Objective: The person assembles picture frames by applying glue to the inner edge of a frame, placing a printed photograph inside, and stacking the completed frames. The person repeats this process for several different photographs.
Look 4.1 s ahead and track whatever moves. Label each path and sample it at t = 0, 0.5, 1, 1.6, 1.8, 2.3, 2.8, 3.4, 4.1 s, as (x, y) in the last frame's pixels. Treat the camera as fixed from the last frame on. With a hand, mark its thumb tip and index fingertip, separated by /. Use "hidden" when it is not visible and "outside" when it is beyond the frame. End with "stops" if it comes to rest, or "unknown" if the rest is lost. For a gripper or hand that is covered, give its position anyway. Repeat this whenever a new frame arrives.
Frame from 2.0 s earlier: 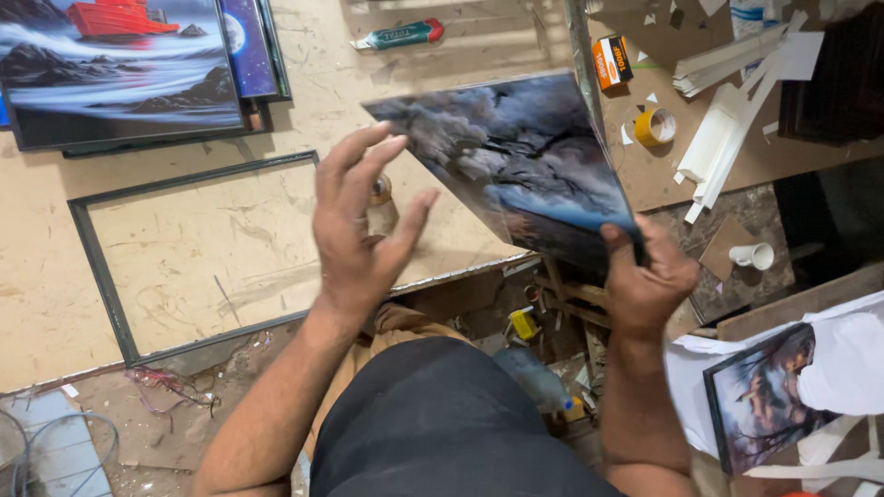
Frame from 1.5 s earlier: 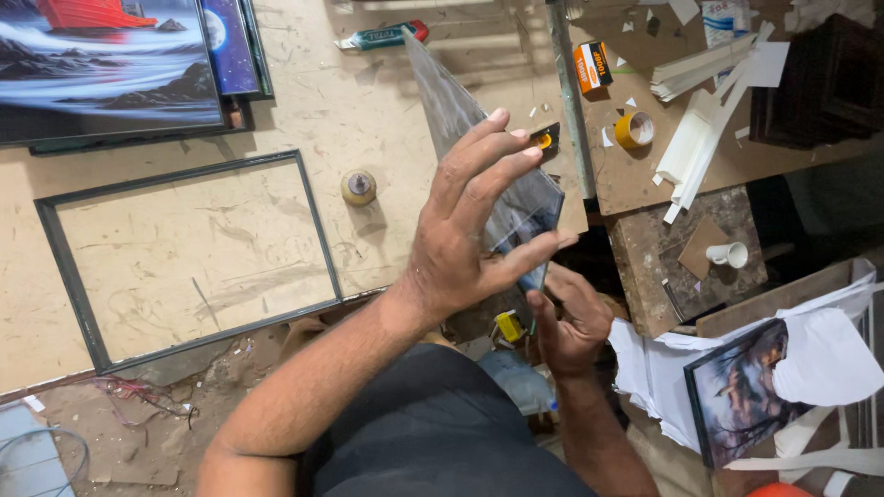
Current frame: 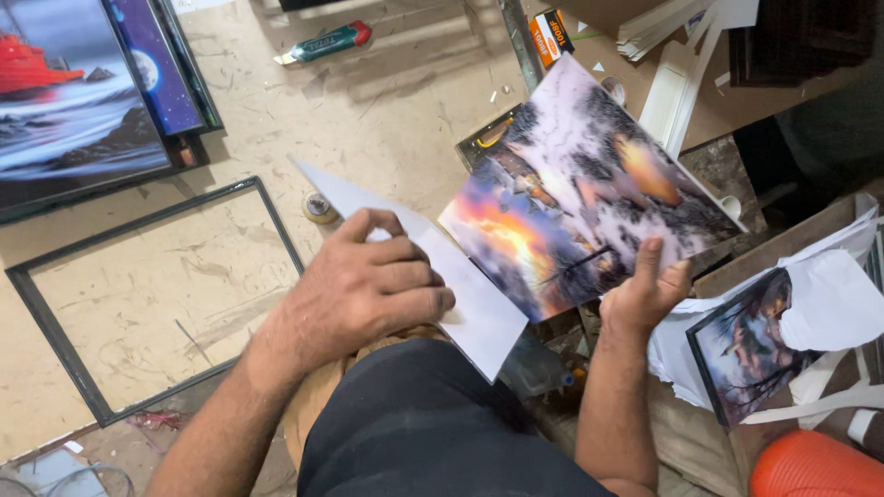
white blossom tree print: (428, 269) (219, 343) (45, 405) (144, 351) (159, 341) (165, 299) stops
snowy sunset print: (587, 193) (546, 127) (466, 119) stops
right hand: (658, 236)/(672, 223) (609, 178)/(608, 162) (512, 165)/(492, 168) (297, 341)/(302, 300) (285, 337)/(292, 301) (285, 290)/(288, 256) (288, 292)/(288, 257) (305, 292)/(310, 255) (293, 316)/(315, 300)

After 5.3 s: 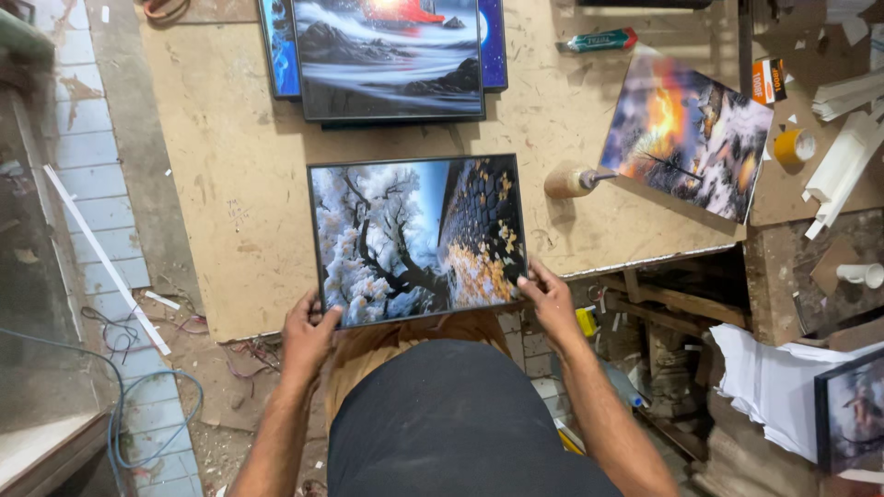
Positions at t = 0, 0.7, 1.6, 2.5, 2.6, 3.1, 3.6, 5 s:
white blossom tree print: (418, 240) (381, 12) outside outside stops
black picture frame: (418, 240) (382, 5) outside outside stops
left hand: (336, 307)/(320, 288) (265, 83)/(258, 49) outside (328, 91)/(309, 72) (329, 87)/(312, 68) (317, 63)/(297, 45) (333, 90)/(303, 51) (422, 245)/(411, 224)
right hand: (519, 281)/(524, 260) (513, 79)/(511, 51) outside/(493, 23) (489, 73)/(489, 60) (490, 72)/(490, 60) (488, 67)/(505, 46) (483, 77)/(508, 40) outside

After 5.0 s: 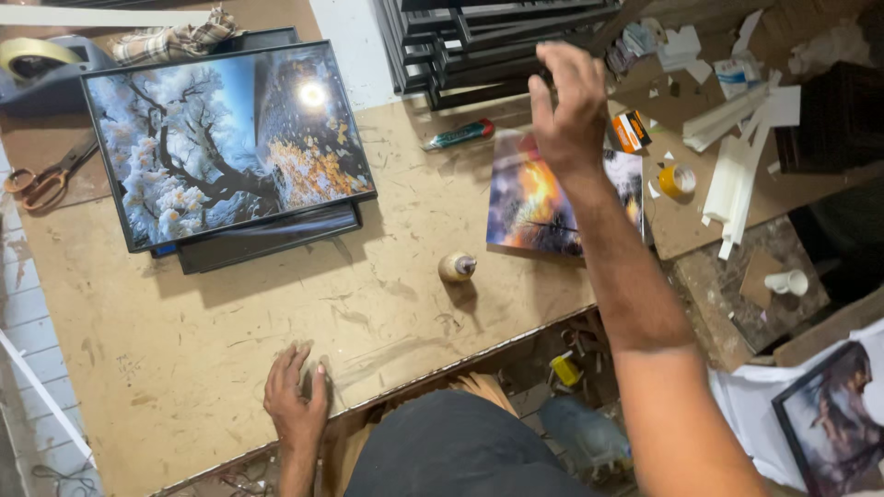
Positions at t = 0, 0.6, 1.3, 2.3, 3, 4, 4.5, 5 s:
black picture frame: hidden outside (247, 389) (282, 371) (174, 389) (244, 369) (269, 365) (256, 375)
glue bottle with purple nozzle: (457, 268) (457, 268) (457, 268) (410, 325) (227, 332) (421, 270) (419, 397) (387, 396)
left hand: (320, 368)/(305, 349) (284, 410)/(267, 396) (195, 453)/(177, 425) (209, 373)/(173, 355) (200, 369)/(173, 344) (201, 368)/(182, 338) (199, 369)/(180, 341) (192, 366)/(173, 338)
right hand: (535, 79)/(540, 48) outside (413, 391)/(411, 368) (396, 348)/(411, 314) (198, 352)/(208, 317) (391, 273)/(414, 255) (400, 405)/(414, 381) (359, 414)/(389, 382)

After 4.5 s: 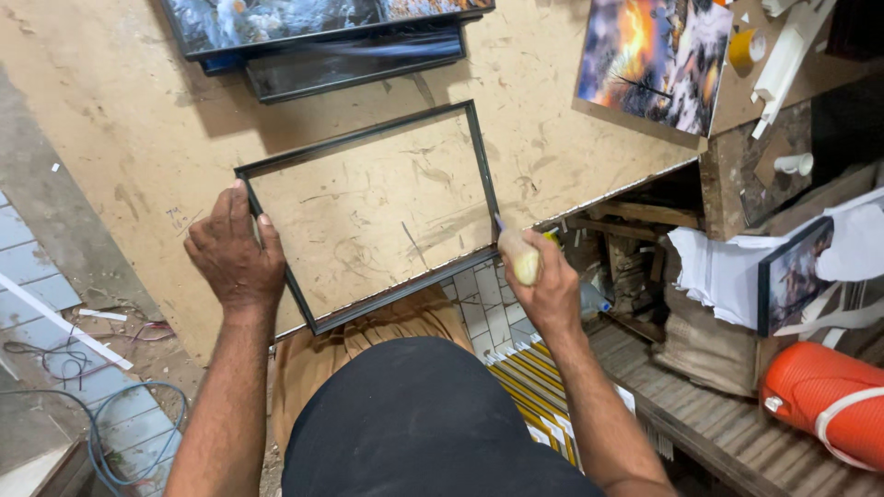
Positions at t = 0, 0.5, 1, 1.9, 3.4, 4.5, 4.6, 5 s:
snowy sunset print: (652, 58) (652, 58) (652, 58) (652, 58) (652, 58) (665, 105) (607, 100) (369, 215)
glue bottle with purple nozzle: (518, 253) (492, 250) (330, 190) (361, 356) (553, 157) hidden hidden (532, 80)
left hand: (264, 222)/(238, 187) (260, 217)/(233, 181) (247, 216)/(221, 183) (254, 215)/(228, 183) (600, 172)/(582, 141) (605, 170)/(600, 154) (553, 171)/(543, 156) (304, 302)/(271, 287)
right hand: (507, 259)/(530, 235) (478, 266)/(506, 234) (308, 214)/(328, 173) (360, 384)/(342, 338) (602, 204)/(648, 159) (724, 233)/(727, 221) (722, 242)/(735, 213) (527, 257)/(526, 230)

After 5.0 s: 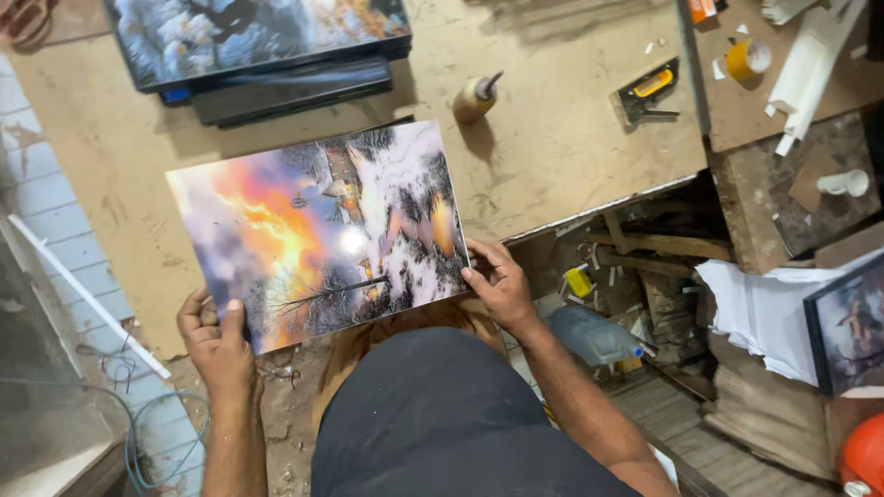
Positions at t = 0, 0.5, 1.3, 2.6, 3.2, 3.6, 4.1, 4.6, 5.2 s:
snowy sunset print: (325, 232) (334, 224) (335, 218) (346, 216) (344, 221) (346, 218) (295, 242) (321, 239) (362, 214)
black picture frame: (322, 222) (322, 222) (325, 222) (335, 219) (336, 218) (339, 214) (290, 240) (315, 240) (355, 215)
left hand: (236, 304)/(207, 288) (259, 310)/(231, 280) (271, 302)/(213, 276) (264, 304)/(248, 305) (267, 203)/(220, 174) (262, 254)/(218, 237) (227, 313)/(187, 323) (225, 244)/(196, 209) (181, 264)/(178, 233)
right hand: (465, 272)/(465, 244) (452, 251)/(448, 223) (450, 251)/(456, 210) (445, 241)/(464, 231) (402, 157)/(399, 121) (444, 209)/(461, 166) (416, 225)/(426, 199) (329, 340)/(337, 335) (355, 326)/(367, 318)

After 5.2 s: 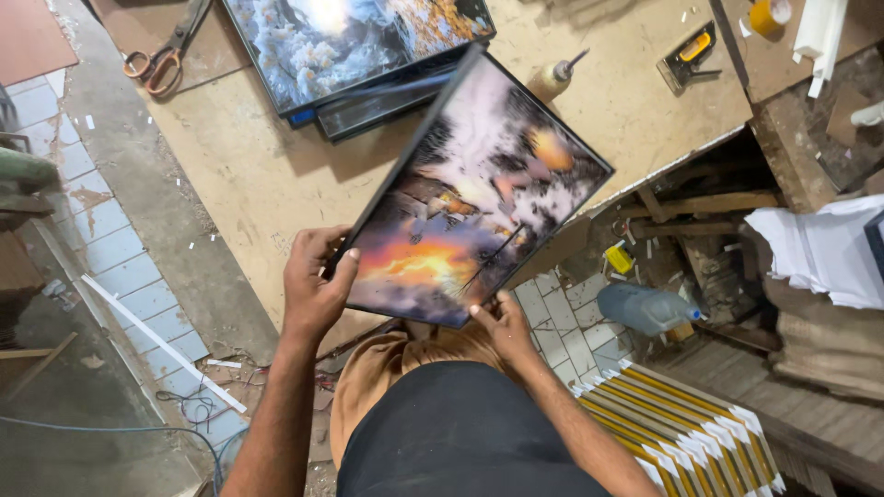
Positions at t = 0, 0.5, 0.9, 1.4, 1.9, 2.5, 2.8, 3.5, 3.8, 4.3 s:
snowy sunset print: (470, 200) (355, 43) outside stops
black picture frame: (470, 200) (355, 43) outside stops
black picture frame: hidden hidden hidden hidden outside (220, 188) (344, 277) (465, 203) (463, 205) (454, 210)
glue bottle with purple nozzle: (551, 80) (551, 80) (551, 80) (551, 80) (551, 80) (551, 80) (551, 80) (596, 120) (588, 165) (444, 183)
left hand: (353, 255)/(347, 228) (307, 123)/(290, 94) (303, 84)/(273, 53) (306, 112)/(248, 78) (294, 175)/(261, 153) (313, 323)/(269, 274) (411, 356)/(428, 311) (480, 270)/(470, 250) (375, 228)/(339, 201) (372, 231)/(346, 205)
right hand: (470, 305)/(476, 299) (482, 94)/(476, 68) (462, 32)/(458, 3) outside outside (444, 239)/(435, 211) (534, 118)/(596, 71) (590, 128)/(609, 98) (579, 178)/(604, 144) (431, 200)/(441, 164)

